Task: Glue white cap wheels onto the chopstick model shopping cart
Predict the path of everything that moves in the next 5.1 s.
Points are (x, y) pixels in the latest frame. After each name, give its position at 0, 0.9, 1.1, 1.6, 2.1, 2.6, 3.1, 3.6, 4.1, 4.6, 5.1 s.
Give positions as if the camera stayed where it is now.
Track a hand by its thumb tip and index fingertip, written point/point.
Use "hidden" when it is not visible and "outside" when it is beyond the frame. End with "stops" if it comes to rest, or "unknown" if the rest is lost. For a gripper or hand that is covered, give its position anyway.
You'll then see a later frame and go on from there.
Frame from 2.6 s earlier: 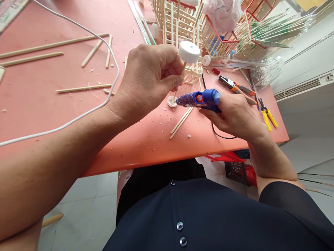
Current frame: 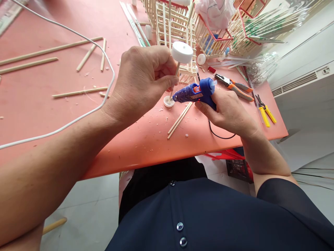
blue hot glue gun: (198, 92) (200, 93) (199, 94) (200, 94) (196, 97) (200, 96) (195, 96) (200, 86) (199, 81) (190, 72) (190, 72)
right hand: (194, 103)/(195, 99) (194, 104)/(197, 103) (193, 105)/(194, 104) (195, 103)/(196, 99) (190, 106)/(192, 103) (194, 105)/(193, 101) (190, 106)/(191, 102) (195, 97)/(198, 101) (192, 92)/(206, 99) (183, 85)/(198, 88) (184, 86)/(201, 87)

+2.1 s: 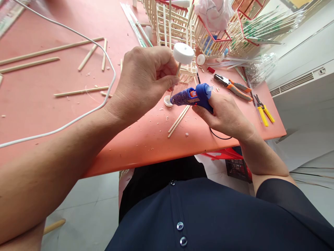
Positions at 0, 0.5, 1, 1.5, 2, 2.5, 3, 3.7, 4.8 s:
blue hot glue gun: (196, 96) (200, 95) (195, 95) (200, 86) (199, 80) (190, 72) (190, 72) (196, 77) (195, 84)
right hand: (191, 106)/(192, 103) (194, 105)/(193, 100) (190, 105)/(191, 102) (195, 97)/(198, 101) (192, 92)/(206, 99) (184, 85)/(198, 88) (184, 86)/(201, 86) (189, 92)/(208, 92) (188, 98)/(204, 96)

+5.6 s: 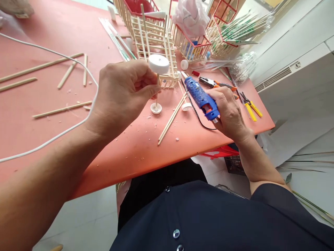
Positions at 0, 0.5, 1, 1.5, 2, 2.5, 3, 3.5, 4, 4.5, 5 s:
blue hot glue gun: (202, 99) (231, 88) (231, 88) (236, 91) stops
chopstick axle with two white cap wheels: (158, 86) (159, 88) (158, 88) (158, 87) (158, 87) (170, 76) (172, 79) (171, 79) (183, 74) (185, 76) (185, 78)
left hand: (158, 88)/(157, 90) (161, 89)/(161, 90) (159, 89)/(160, 90) (161, 86)/(158, 90) (161, 88)/(158, 91) (148, 97)/(152, 90) (167, 96)/(165, 100) (171, 101)/(166, 103) (159, 82)/(163, 94) (165, 89)/(165, 93) (170, 93)/(167, 94)
right hand: (205, 109)/(200, 94) (229, 95)/(232, 86) (229, 93)/(237, 78) (157, 98)/(156, 98) (149, 101)/(155, 102) (154, 89)/(162, 95) (163, 88)/(166, 95) (163, 89)/(167, 96) (168, 82)/(168, 87) (170, 84)/(168, 87) (170, 86)/(168, 89)

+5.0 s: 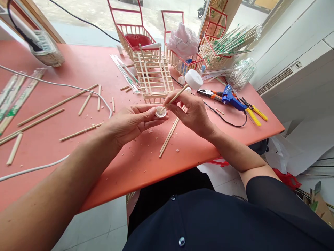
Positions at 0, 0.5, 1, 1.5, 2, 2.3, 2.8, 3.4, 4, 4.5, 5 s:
chopstick axle with two white cap wheels: (177, 95) (181, 91) (178, 93) (177, 94) (174, 98) (167, 115) (163, 122) (163, 123) (172, 89) (160, 89) (157, 90)
left hand: (164, 110)/(164, 110) (158, 101)/(162, 108) (158, 92)/(145, 116) (155, 100)/(151, 108) (154, 108)/(154, 104) (152, 97)/(152, 93) (163, 108)/(158, 102) (164, 105)/(158, 103) (133, 98)/(139, 87) (135, 101)/(137, 82) (145, 97)/(150, 87)
right hand: (164, 104)/(164, 106) (164, 100)/(165, 100) (164, 92)/(170, 103) (166, 90)/(174, 103) (163, 100)/(172, 109) (160, 121)/(167, 127) (155, 130)/(165, 134) (153, 127)/(165, 135) (173, 93)/(175, 99) (163, 86)/(167, 91) (162, 89)/(165, 95)

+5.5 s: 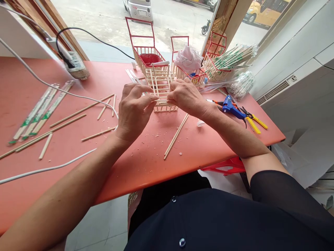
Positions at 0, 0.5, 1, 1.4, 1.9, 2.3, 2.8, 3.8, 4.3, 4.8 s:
left hand: (156, 100)/(159, 102) (157, 100)/(155, 108) (155, 99)/(153, 107) (155, 100)/(155, 108) (146, 89)/(148, 90) (154, 100)/(158, 100) (155, 99)/(155, 108) (156, 99)/(152, 110) (157, 101)/(151, 110) (158, 101)/(150, 111)
right hand: (169, 98)/(172, 105) (171, 92)/(170, 96) (182, 103)/(179, 95) (176, 106)/(169, 103) stops

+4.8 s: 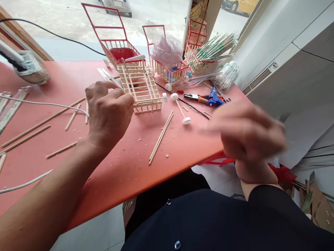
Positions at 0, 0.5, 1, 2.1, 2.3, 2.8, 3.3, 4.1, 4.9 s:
blue hot glue gun: (216, 98) (216, 99) (222, 99) (163, 89) (162, 90) (159, 91) (160, 91) (162, 90) (163, 91)
chopstick axle with two white cap wheels: (146, 101) (147, 100) (146, 97) (126, 82) (128, 84) stops
left hand: (136, 100)/(127, 112) (136, 97)/(132, 109) (133, 96)/(135, 104) (110, 93)/(115, 94) stops
right hand: (206, 119)/(207, 104) (216, 106)/(218, 97) (221, 106)/(221, 102) (160, 96)/(171, 107) (160, 97)/(171, 109) (157, 98)/(170, 108) (157, 99)/(173, 108) (158, 100)/(170, 108) (161, 101)/(176, 108)

